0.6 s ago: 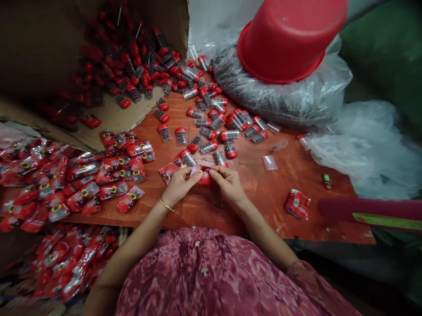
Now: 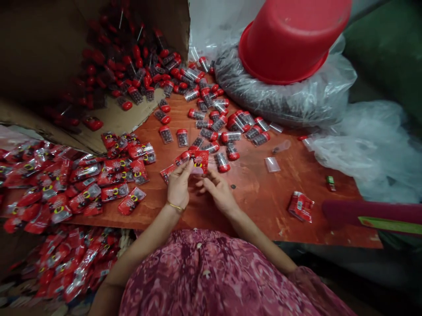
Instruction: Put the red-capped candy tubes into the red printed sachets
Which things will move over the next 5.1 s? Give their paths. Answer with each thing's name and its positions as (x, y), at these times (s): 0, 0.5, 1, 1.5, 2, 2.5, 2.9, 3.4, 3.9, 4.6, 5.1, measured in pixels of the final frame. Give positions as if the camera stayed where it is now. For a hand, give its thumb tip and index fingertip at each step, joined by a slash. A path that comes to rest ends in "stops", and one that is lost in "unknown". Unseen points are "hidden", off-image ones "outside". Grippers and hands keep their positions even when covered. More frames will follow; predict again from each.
red printed sachet: (199, 163) (196, 174) (190, 169) (193, 169) (191, 170) (190, 170) (195, 170) (195, 168) (194, 167) (192, 167) (184, 168)
red-capped candy tube: (222, 162) (222, 162) (221, 160) (219, 170) (221, 182) (215, 186) (217, 185) (215, 181) (210, 179) (207, 177) (202, 178)
left hand: (195, 160)/(195, 163) (199, 179)/(199, 181) (194, 172)/(191, 176) (195, 170)/(192, 176) (193, 169)/(191, 176) (191, 171)/(191, 178) (196, 173)/(196, 176) (201, 173)/(201, 176) (203, 173)/(203, 179) (203, 171)/(205, 187) (203, 170)/(205, 177)
right hand: (201, 177)/(198, 170) (203, 176)/(206, 188) (224, 159)/(213, 154) (222, 174)/(223, 170) (228, 186)/(226, 191) (220, 190)/(220, 197) (222, 190)/(222, 195) (219, 186)/(218, 192) (209, 186)/(206, 191) (206, 184)/(203, 190) (200, 185)/(200, 191)

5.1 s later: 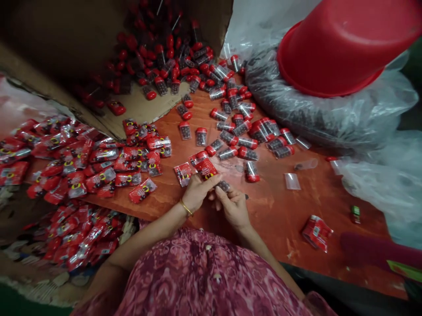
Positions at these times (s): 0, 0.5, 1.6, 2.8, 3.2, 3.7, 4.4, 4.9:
red printed sachet: (208, 171) (200, 171) (105, 152) stops
red printed sachet: hidden (188, 170) (190, 171) (200, 169) (202, 165) (209, 173) (207, 170) (206, 170)
red-capped candy tube: (220, 183) (209, 180) hidden hidden hidden hidden hidden hidden
red-capped candy tube: (228, 153) (228, 153) (222, 164) (223, 166) (224, 168) (224, 188) (218, 182) (220, 180)
left hand: (223, 175)/(222, 182) (213, 172)/(216, 179) (191, 172)/(191, 166) (202, 170)/(198, 174) (201, 163)/(196, 168) (209, 169)/(205, 177) (218, 179)/(213, 175) (219, 177)/(216, 175)
right hand: (216, 189)/(214, 196) (213, 189)/(209, 195) (221, 171)/(224, 161) (208, 174)/(203, 181) (226, 174)/(223, 169) (222, 192)/(216, 191) (223, 184)/(216, 187) (217, 184)/(216, 189)

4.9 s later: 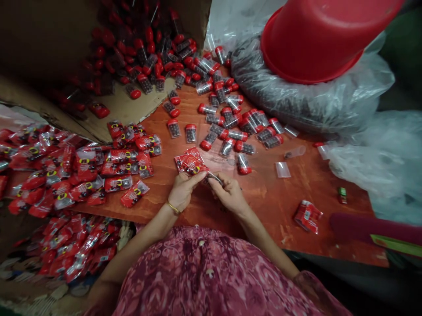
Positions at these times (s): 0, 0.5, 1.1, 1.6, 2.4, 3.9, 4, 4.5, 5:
red printed sachet: (196, 167) (193, 166) (83, 164) stops
red printed sachet: hidden hidden (184, 165) (188, 162) (203, 171) (198, 167) (200, 168) (199, 161) (193, 163)
red-capped candy tube: (243, 164) (243, 164) (234, 160) (235, 162) (236, 161) (220, 181) (221, 179) (212, 173) (208, 175)
left hand: (209, 173)/(206, 171) (210, 173)/(209, 175) (178, 160)/(173, 152) (192, 161)/(192, 156) (200, 165)/(198, 168) (209, 167)/(205, 166) (213, 169)/(208, 166) (213, 165)/(211, 168) (209, 163)/(208, 162)
right hand: (208, 180)/(208, 185) (206, 178)/(209, 178) (230, 164)/(234, 154) (211, 169)/(209, 163) (213, 169)/(205, 171) (221, 190)/(221, 175) (218, 188)/(219, 173) (207, 182)/(210, 168) (203, 184)/(206, 169)

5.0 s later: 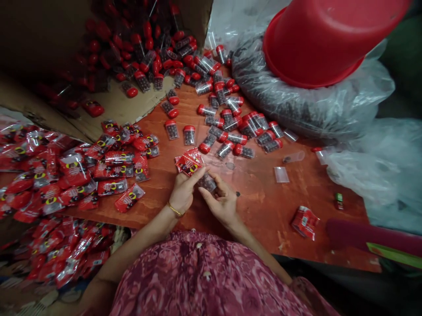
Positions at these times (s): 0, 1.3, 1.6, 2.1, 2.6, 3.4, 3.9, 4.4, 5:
red printed sachet: (191, 168) (198, 159) (201, 159) (198, 163) (201, 171) (84, 158) stops
red printed sachet: hidden (181, 165) (181, 165) (181, 165) (181, 165) (181, 165) (187, 161) (202, 160) (203, 167)
red-capped candy tube: (206, 182) (206, 176) (209, 174) (208, 177) hidden hidden hidden hidden hidden
red-capped candy tube: (224, 150) (224, 150) (224, 150) (224, 150) (224, 150) (224, 150) (224, 150) (224, 150) (235, 161)
left hand: (207, 169)/(207, 167) (211, 171)/(214, 177) (210, 167)/(211, 179) (208, 164)/(214, 168) (216, 183)/(217, 182) (149, 153)/(157, 156) (192, 163)/(191, 159) (200, 172)/(194, 158) (204, 166)/(201, 172)
right hand: (201, 189)/(204, 174) (206, 180)/(203, 188) (209, 178)/(206, 185) (206, 183)/(204, 186) (203, 188)/(212, 192) (218, 155)/(216, 149) (223, 165)/(223, 160) (206, 167)/(201, 170) (225, 164)/(230, 162)

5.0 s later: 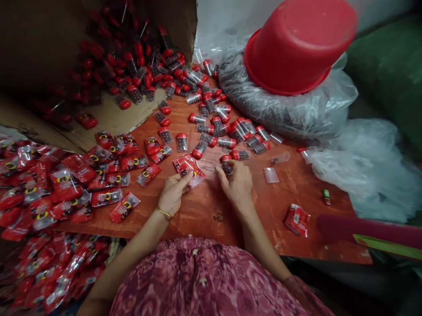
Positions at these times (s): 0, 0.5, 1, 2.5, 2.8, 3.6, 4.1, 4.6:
red printed sachet: (183, 165) (183, 165) (183, 165) (183, 165) (183, 165) (190, 164) (199, 172) (198, 179)
red-capped candy tube: (227, 165) (219, 193) (214, 191) hidden hidden hidden hidden hidden
red-capped candy tube: (200, 148) (200, 148) (200, 148) (200, 148) (200, 150) (221, 163) (226, 166) (225, 169)
left hand: (196, 171)/(195, 177) (198, 172)/(195, 178) (206, 179)/(203, 179) (208, 183)/(208, 187) (147, 162)/(157, 164) (195, 166)/(194, 161) (198, 175)/(203, 178) (199, 174)/(197, 179)
right hand: (217, 168)/(222, 166) (223, 194)/(216, 193) (215, 194)/(210, 191) (198, 190)/(207, 192) (188, 169)/(192, 153) (211, 173)/(211, 168) (207, 174)/(204, 181) (232, 169)/(221, 161)

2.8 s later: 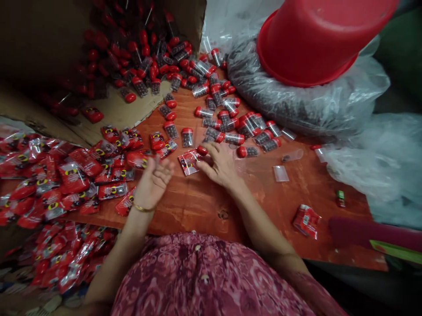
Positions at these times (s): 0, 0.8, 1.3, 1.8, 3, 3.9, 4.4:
red printed sachet: (189, 162) (195, 160) (204, 168) (204, 176) (201, 172) (191, 166) (188, 165)
red-capped candy tube: (206, 146) (227, 160) (233, 163) (231, 166) (223, 187) (203, 178) (196, 181)
left hand: (152, 157)/(161, 159) (200, 162)/(200, 157) (204, 171)/(208, 175) (205, 171)/(202, 175) (211, 172)/(208, 171) (208, 164)/(208, 167) (200, 168)/(202, 170)
right hand: (193, 165)/(198, 148) (217, 170)/(217, 165) (213, 171)/(210, 178) (239, 166)/(227, 158) (223, 195)/(225, 181) (208, 187)/(209, 172) (197, 189)/(202, 175)

